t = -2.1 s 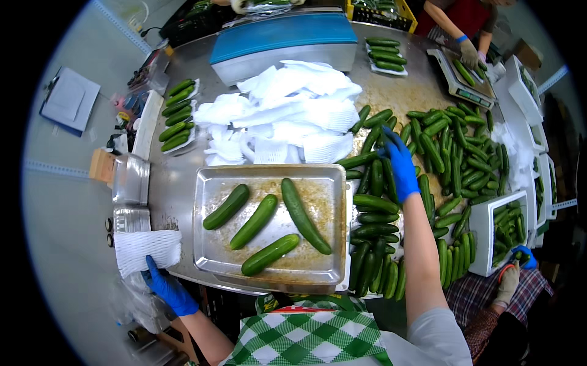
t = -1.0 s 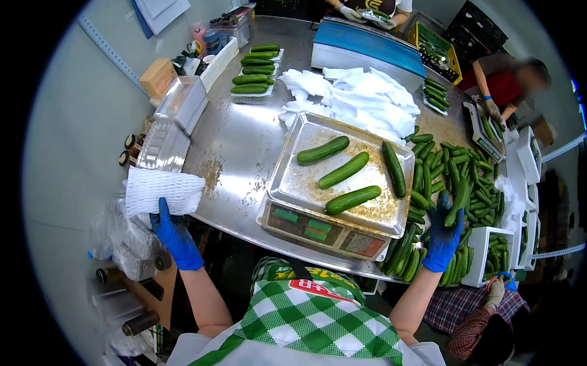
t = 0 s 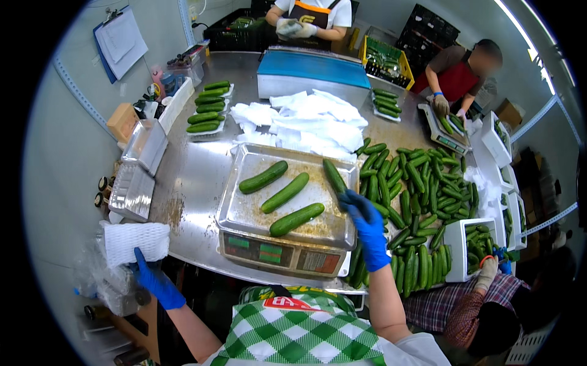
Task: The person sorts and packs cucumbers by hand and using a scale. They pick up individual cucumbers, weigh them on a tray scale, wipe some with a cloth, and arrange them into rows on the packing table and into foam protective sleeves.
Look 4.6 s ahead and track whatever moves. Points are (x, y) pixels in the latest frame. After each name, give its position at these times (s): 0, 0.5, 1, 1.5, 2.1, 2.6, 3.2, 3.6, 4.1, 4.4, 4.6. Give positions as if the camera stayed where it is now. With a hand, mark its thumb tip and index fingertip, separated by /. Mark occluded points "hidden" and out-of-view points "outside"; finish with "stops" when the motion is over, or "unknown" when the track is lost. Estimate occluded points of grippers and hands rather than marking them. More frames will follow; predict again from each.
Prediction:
white foam net sleeve: (137, 242) (147, 216) (160, 204) (182, 173) (347, 198) (399, 256) (325, 221) (309, 208) stops
left hand: (135, 250)/(128, 243) (144, 220)/(139, 213) (158, 207)/(154, 203) (181, 180)/(180, 176) (276, 246)/(284, 235) (126, 162)/(120, 155) (137, 176)/(136, 177) (142, 179)/(140, 182) (142, 179)/(139, 178) (142, 178)/(140, 174) (142, 178)/(140, 173)
right hand: (349, 209)/(347, 194) (321, 223)/(314, 209) (304, 132)/(303, 122) (257, 162)/(253, 132) (363, 203)/(368, 192) (407, 263)/(407, 259) (339, 232)/(343, 228) (319, 220)/(326, 216) stops

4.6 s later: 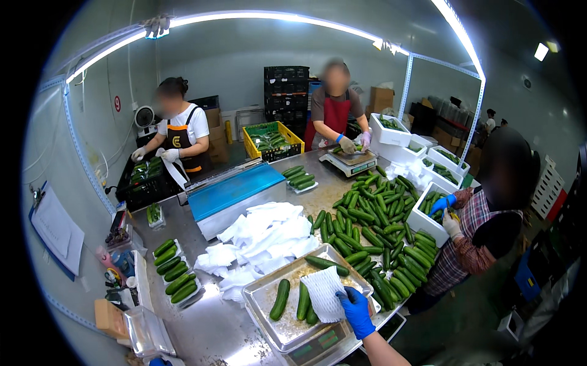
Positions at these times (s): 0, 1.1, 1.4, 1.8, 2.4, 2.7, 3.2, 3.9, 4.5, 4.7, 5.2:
white foam net sleeve: (326, 294) (331, 298) (331, 298) (332, 296) (338, 300) (295, 318) (291, 317) (238, 338) (206, 354) (196, 361) (190, 362)
left hand: (168, 362)/(162, 359) (166, 361)/(162, 363) (163, 361)/(160, 362) (152, 356)/(151, 358) outside/(245, 364) (257, 350)/(252, 336) (279, 336)/(270, 325) (231, 342)/(223, 334) (200, 363)/(189, 356) outside/(182, 362) outside/(175, 364)
right hand: (338, 295)/(338, 290) (344, 299)/(343, 294) (344, 298)/(343, 293) (345, 297)/(344, 292) (350, 300)/(349, 296) (311, 318)/(308, 311) (309, 313)/(305, 307) (318, 307)/(308, 300) (355, 296)/(351, 289) (331, 293)/(329, 282) (336, 297)/(335, 301)

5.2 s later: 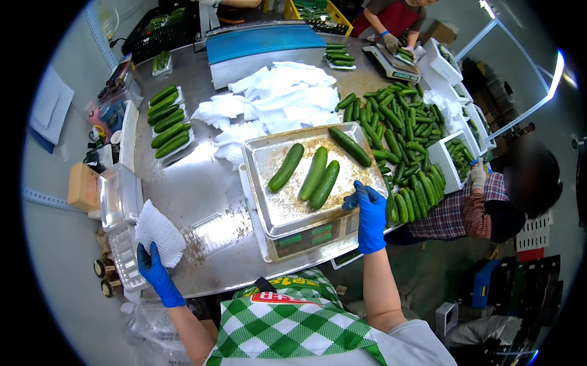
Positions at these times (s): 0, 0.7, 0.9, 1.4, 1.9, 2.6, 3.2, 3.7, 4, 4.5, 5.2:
white foam net sleeve: (160, 234) (201, 232) (188, 225) (200, 232) (210, 240) (210, 241) (210, 238) (211, 236) (225, 245) stops
slightly curved green cucumber: (286, 167) (286, 167) (286, 167) (286, 167) (286, 167) (286, 167) (286, 167) (286, 167) (283, 175) (288, 164) (341, 147)
light green cucumber: (314, 173) (314, 173) (312, 169) (313, 163) (312, 168) (214, 254) (212, 247) (215, 249) (226, 249) stops
plump green cucumber: (325, 185) (323, 165) (326, 166) (328, 157) (323, 165) (217, 241) (216, 236) (216, 239) (228, 238) stops
clear plastic tray: (216, 231) (216, 231) (216, 231) (204, 238) (211, 244) (219, 246) (219, 242) (220, 239) (226, 245) (223, 245) (229, 244)
left hand: (151, 245)/(143, 238) (207, 245)/(204, 231) (196, 241)/(192, 226) (208, 243)/(208, 231) (216, 253)/(219, 241) (227, 267)/(230, 256) (209, 260)/(216, 254) (216, 267)/(220, 255) (223, 266)/(229, 253) (229, 265)/(231, 258) (232, 265)/(236, 256)
right hand: (353, 188)/(349, 192) (310, 176)/(335, 147) (312, 178)/(331, 148) (309, 181)/(325, 145) (310, 192)/(312, 154) (226, 255)/(205, 243) (221, 252)/(207, 245) (225, 255)/(206, 245) (292, 170)/(281, 155) (303, 172)/(303, 166) (339, 166)/(350, 132)

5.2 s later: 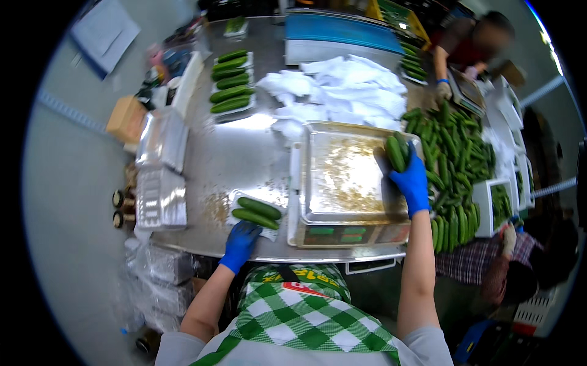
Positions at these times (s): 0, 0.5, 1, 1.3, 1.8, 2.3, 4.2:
slightly curved green cucumber: (395, 154) (242, 223) hidden hidden hidden hidden hidden
dark green cucumber: (405, 149) (240, 212) hidden hidden hidden hidden hidden
clear plastic tray: (257, 217) (252, 217) (253, 221) (248, 184) (230, 126) (230, 118) (236, 117)
left hand: (253, 238)/(260, 230) (256, 240)/(258, 231) (262, 240)/(266, 217) (257, 204)/(255, 172) (238, 139)/(230, 110) (234, 130)/(228, 101) outside
right hand: (388, 172)/(407, 142) (255, 233)/(244, 199) (301, 208)/(306, 174) (372, 192)/(389, 173) (370, 198)/(382, 181) (371, 199)/(383, 182) (369, 185)/(374, 170)

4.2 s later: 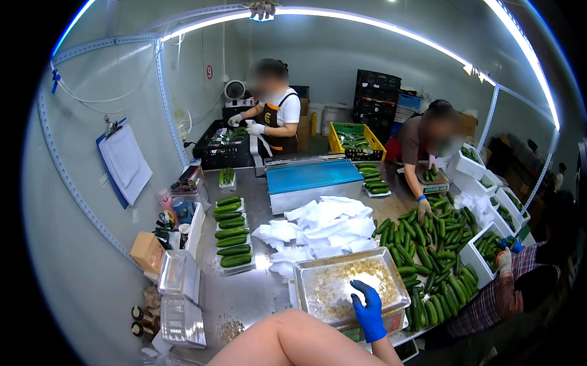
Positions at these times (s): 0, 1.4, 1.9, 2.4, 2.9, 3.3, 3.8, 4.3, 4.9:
stained metal weighing pan: (351, 288) (359, 289) (359, 290) (358, 290) (358, 291) (358, 293) (357, 292) (366, 290) (379, 288)
right hand: (354, 296)/(355, 284) (365, 308)/(370, 295) unknown

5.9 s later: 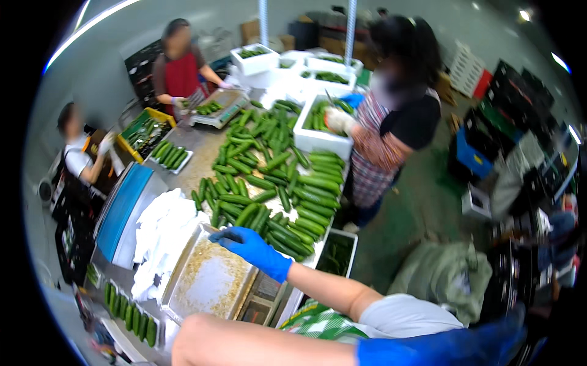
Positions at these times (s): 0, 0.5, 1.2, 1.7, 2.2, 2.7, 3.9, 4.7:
stained metal weighing pan: (209, 279) (188, 271) (211, 280) (212, 283) (217, 290) (220, 294) (210, 269) (218, 293)
pair of green cucumbers: hidden hidden hidden hidden hidden (249, 169) (226, 195) (226, 305)
left hand: (432, 292)/(443, 280) (330, 186)/(345, 168) (197, 263)/(194, 249) (185, 322)/(180, 316) (196, 308)/(196, 305) (202, 306)/(203, 305) (198, 288)/(198, 287) (193, 313)/(191, 308)
right hand: (219, 243)/(212, 239) (210, 252)/(203, 247) (250, 233)/(243, 228) (270, 195)/(266, 187) (239, 176)/(235, 161) (243, 173)/(236, 161) (234, 194)/(224, 177) (225, 215)/(214, 206)

